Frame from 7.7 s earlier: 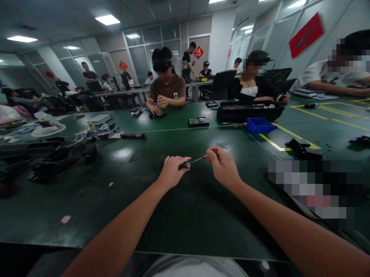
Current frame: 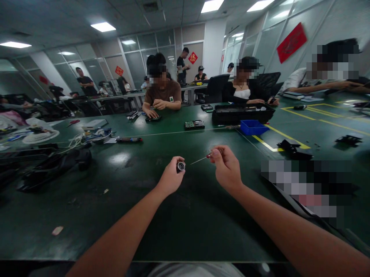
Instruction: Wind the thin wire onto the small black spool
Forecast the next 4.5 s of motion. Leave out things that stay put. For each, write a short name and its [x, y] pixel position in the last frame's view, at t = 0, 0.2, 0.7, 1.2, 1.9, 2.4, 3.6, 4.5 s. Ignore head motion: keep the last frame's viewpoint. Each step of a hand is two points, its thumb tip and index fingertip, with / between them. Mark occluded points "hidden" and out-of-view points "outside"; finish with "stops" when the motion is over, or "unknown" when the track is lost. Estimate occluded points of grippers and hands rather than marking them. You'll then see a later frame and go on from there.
right hand: [213, 150]/[210, 152] [209, 154]/[206, 154] [202, 156]/[205, 161] [205, 156]/[201, 160] [209, 149]/[205, 154] [207, 151]/[204, 155] [204, 150]/[208, 163] [204, 157]/[200, 156]

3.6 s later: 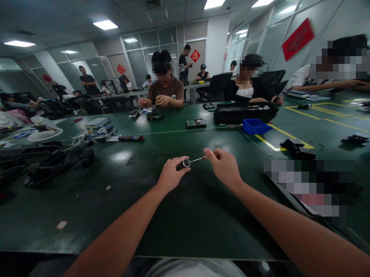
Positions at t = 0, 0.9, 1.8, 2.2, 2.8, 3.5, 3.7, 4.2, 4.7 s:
right hand: [205, 149]/[209, 161] [205, 155]/[201, 154] [210, 148]/[207, 151] [207, 151]/[204, 153] [204, 155]/[202, 156] [205, 155]/[199, 153] [206, 152]/[204, 153] [209, 148]/[206, 152] [207, 150]/[203, 155]

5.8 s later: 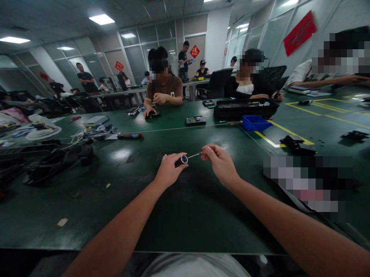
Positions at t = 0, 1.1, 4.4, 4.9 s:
small black cylindrical spool with silver rim: [182, 160] [197, 165] hidden hidden
thin metal screwdriver with red handle: [198, 155] [204, 145] [202, 150] [201, 151]
left hand: [186, 164]/[187, 154] [204, 168]/[202, 164] unknown
right hand: [206, 147]/[203, 150] [212, 143]/[209, 142] [208, 146]/[205, 146] [207, 147]/[205, 147]

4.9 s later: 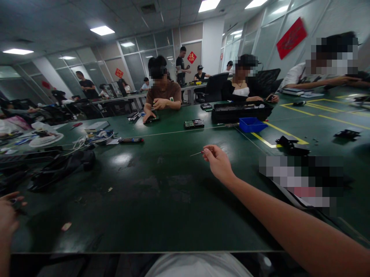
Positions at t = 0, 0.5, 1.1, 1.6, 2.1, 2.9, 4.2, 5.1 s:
small black cylindrical spool with silver rim: hidden [93, 165] [178, 161] [178, 163] [180, 164] stops
thin metal screwdriver with red handle: [200, 153] [199, 156] [199, 167] [196, 157] [195, 159] [197, 157] [195, 161] [197, 162]
right hand: [205, 149]/[203, 150] [204, 150]/[202, 153] [201, 151]/[203, 159] [202, 150]/[201, 153] [198, 156]/[200, 160] [204, 149]/[202, 153] [197, 161]/[195, 161] [201, 157]/[196, 157]

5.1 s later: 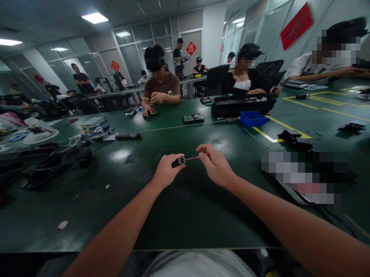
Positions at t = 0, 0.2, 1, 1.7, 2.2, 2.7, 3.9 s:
right hand: [201, 152]/[196, 153] [200, 153]/[197, 154] [206, 143]/[203, 147] [199, 152]/[197, 153] [204, 148]/[201, 151] stops

